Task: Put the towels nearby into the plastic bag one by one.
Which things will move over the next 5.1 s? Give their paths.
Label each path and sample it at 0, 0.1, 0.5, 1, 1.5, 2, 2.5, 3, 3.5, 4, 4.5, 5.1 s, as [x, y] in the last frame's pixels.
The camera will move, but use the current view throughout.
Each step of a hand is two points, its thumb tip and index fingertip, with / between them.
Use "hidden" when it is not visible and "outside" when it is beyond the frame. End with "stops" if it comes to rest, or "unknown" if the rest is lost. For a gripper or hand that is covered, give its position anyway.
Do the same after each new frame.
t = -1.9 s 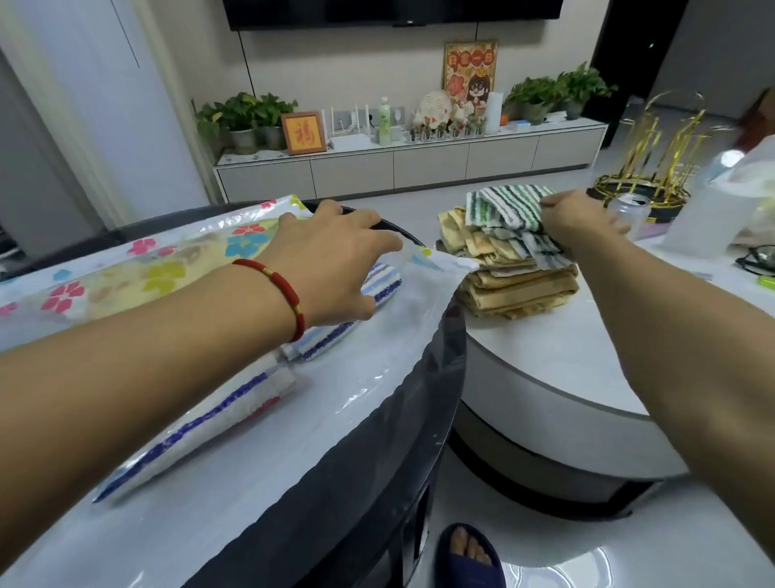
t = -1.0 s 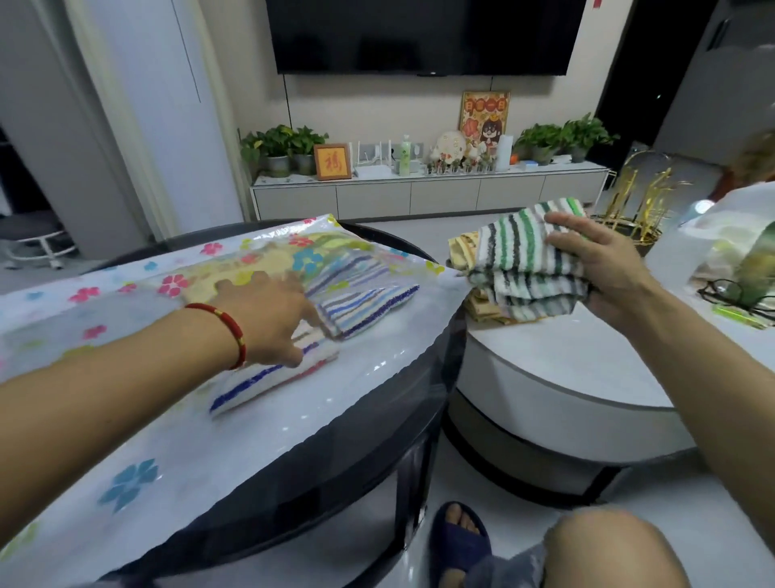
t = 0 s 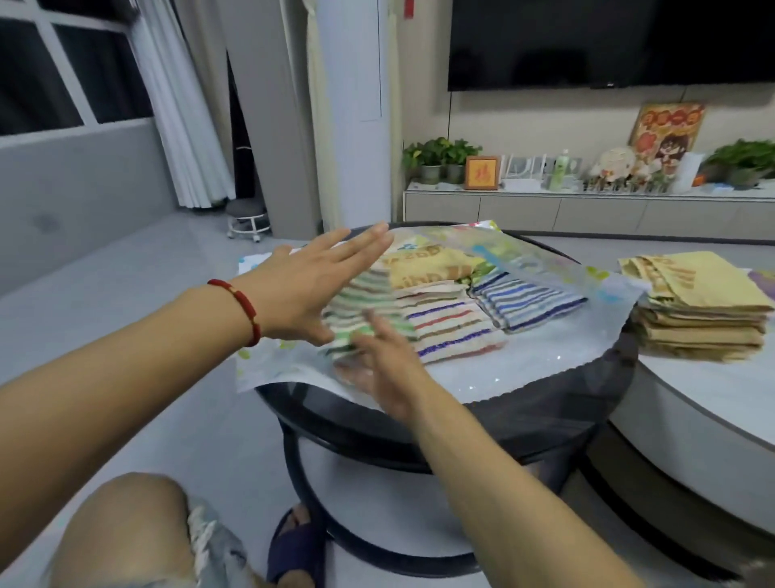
floral plastic bag: [442, 309] [440, 312] [438, 314] [407, 315] [456, 322] [455, 314] [417, 320] [422, 315] [423, 313] [458, 322] [480, 317] [406, 314]
green striped towel: [361, 313] [356, 340] [350, 337] [346, 352] [342, 366] stops
yellow towel with orange lettering: [700, 281] [700, 281] [700, 281] [700, 281] [676, 277] [703, 283] [613, 382] [511, 277] [535, 284] [532, 294] stops
white towel with pastel stripes: hidden hidden hidden hidden hidden hidden [708, 278] [708, 278] [708, 278] [708, 278] [691, 279] outside
left hand: [333, 338]/[389, 231] [363, 359]/[394, 239] [354, 356]/[397, 247] [461, 324]/[495, 284] [528, 308]/[547, 267] [528, 294]/[547, 240] [511, 275]/[559, 201] [514, 266]/[554, 200] [528, 279]/[566, 221] [573, 299]/[605, 256] [575, 296]/[587, 271] [451, 352]/[465, 300]
right hand: [352, 338]/[355, 309] [338, 371]/[326, 348] [345, 376]/[333, 355] [589, 347]/[576, 354] [709, 273]/[712, 267] [733, 274]/[716, 256] [641, 348]/[600, 328] [529, 288]/[531, 265] [576, 306]/[563, 310] [726, 294]/[729, 292] [702, 292]/[706, 272] outside/[764, 318]

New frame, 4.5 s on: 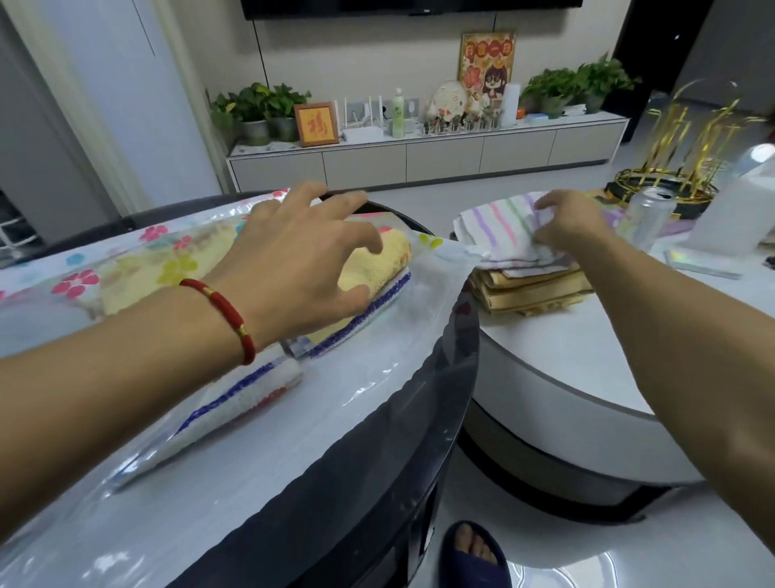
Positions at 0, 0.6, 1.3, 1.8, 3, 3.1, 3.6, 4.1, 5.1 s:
floral plastic bag: [218, 370] [24, 425] [23, 436] [45, 407] [144, 361] [107, 384] [9, 447] outside [29, 417]
white towel with pastel stripes: [515, 230] hidden [15, 419] hidden [28, 431] stops
mustard brown towel: [530, 286] [530, 286] [530, 286] [530, 286] [562, 260] [600, 264] outside outside outside
left hand: [370, 290]/[384, 245] [151, 467]/[170, 351] [11, 365]/[40, 192] [249, 365]/[294, 279] [286, 369]/[296, 342] [261, 399]/[246, 383] outside outside [11, 525]/[54, 365]
right hand: [535, 233]/[536, 207] [651, 344]/[611, 285] [162, 424]/[158, 373] [528, 342]/[521, 354] [578, 237]/[578, 204] [624, 237]/[624, 201] outside/[414, 466] outside [169, 498]/[108, 482]

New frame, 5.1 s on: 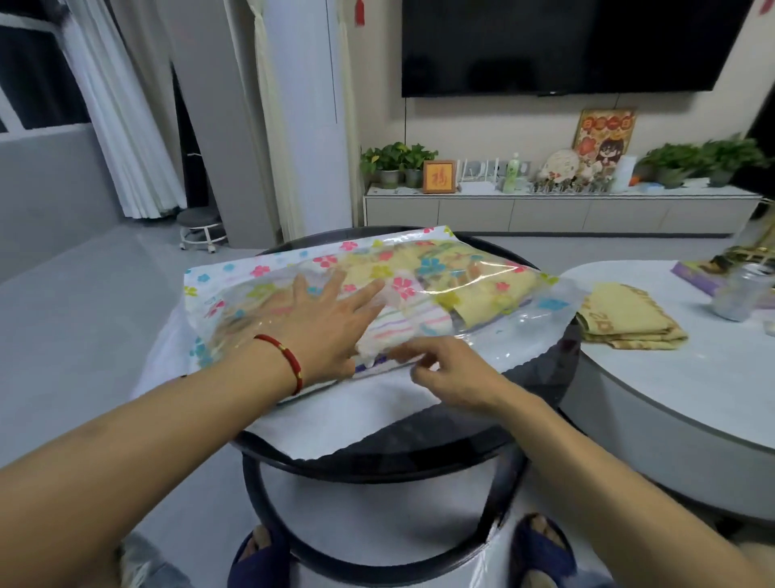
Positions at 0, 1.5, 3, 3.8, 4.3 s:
floral plastic bag: [375, 315] [391, 326] [399, 319] [398, 324] [362, 326]
yellow towel with orange lettering: [626, 312] [648, 326] [429, 287] stops
yellow towel with orange lettered bands: [639, 341] [639, 341] [639, 341] [639, 354] [569, 423]
left hand: [362, 359]/[386, 296] [482, 326]/[503, 249] [501, 287]/[517, 250] [484, 293]/[494, 268] [361, 348]/[384, 279]
right hand: [417, 371]/[388, 358] [692, 323]/[678, 291] [632, 341]/[640, 333] [658, 363]/[646, 343] [595, 388]/[566, 351]

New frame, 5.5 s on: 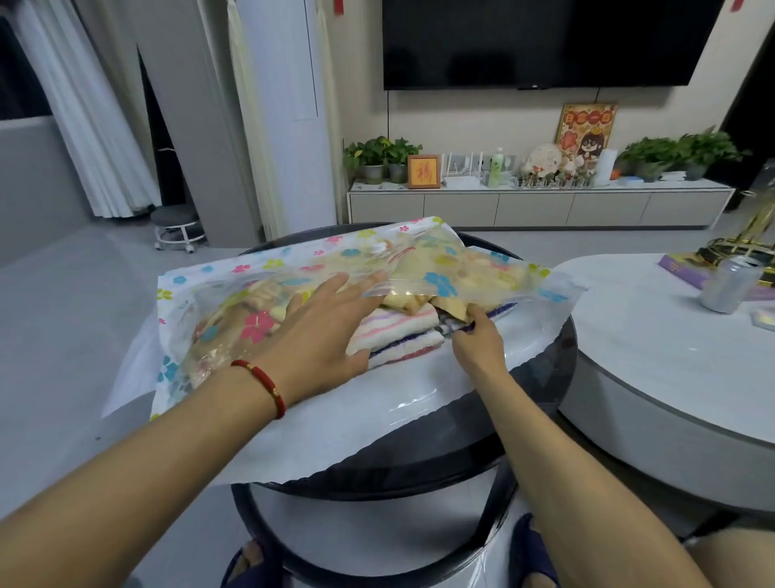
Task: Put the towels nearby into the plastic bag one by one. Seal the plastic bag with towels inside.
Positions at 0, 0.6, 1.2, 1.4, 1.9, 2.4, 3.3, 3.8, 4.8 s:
floral plastic bag: [351, 321] [357, 328] [347, 329] [359, 330] [384, 328] [384, 330] [378, 334] [373, 331] [360, 327]
left hand: [367, 347]/[390, 288] [353, 408]/[364, 347] [455, 415]/[424, 418] [608, 394]/[594, 365] [603, 371]/[598, 364] [584, 375]/[571, 376] [525, 391]/[510, 392] [521, 385]/[512, 386] [415, 398]/[402, 403]
right hand: [459, 331]/[461, 314] [484, 390]/[494, 363] [609, 348]/[606, 363] [596, 364]/[598, 373] [604, 365]/[610, 370] [600, 354]/[617, 366] [628, 369]/[641, 390] [539, 384]/[525, 386] [467, 397]/[452, 394]

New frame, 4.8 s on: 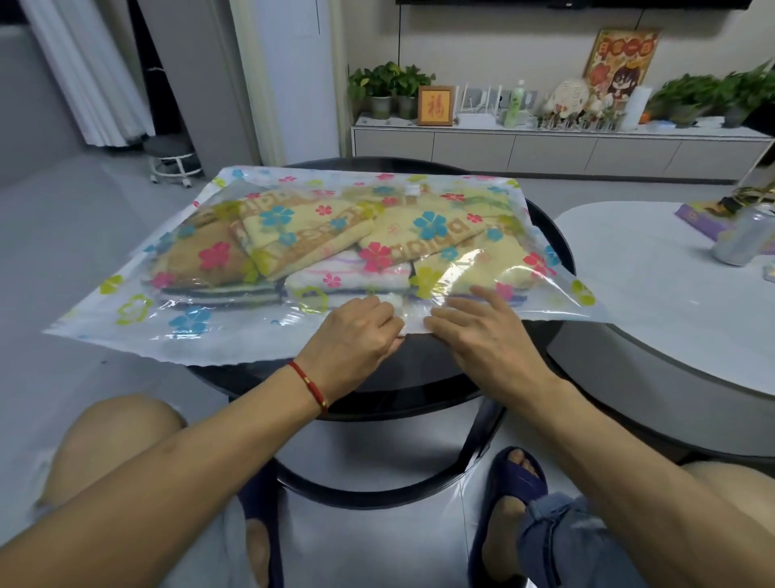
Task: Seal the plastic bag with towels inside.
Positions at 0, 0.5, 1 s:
floral plastic bag: [345, 255] [336, 256] [325, 261]
left hand: [398, 327]/[384, 332] [275, 327]/[268, 331] [233, 340]/[232, 333]
right hand: [453, 331]/[437, 328] [452, 334]/[441, 323] [326, 342]/[313, 345]

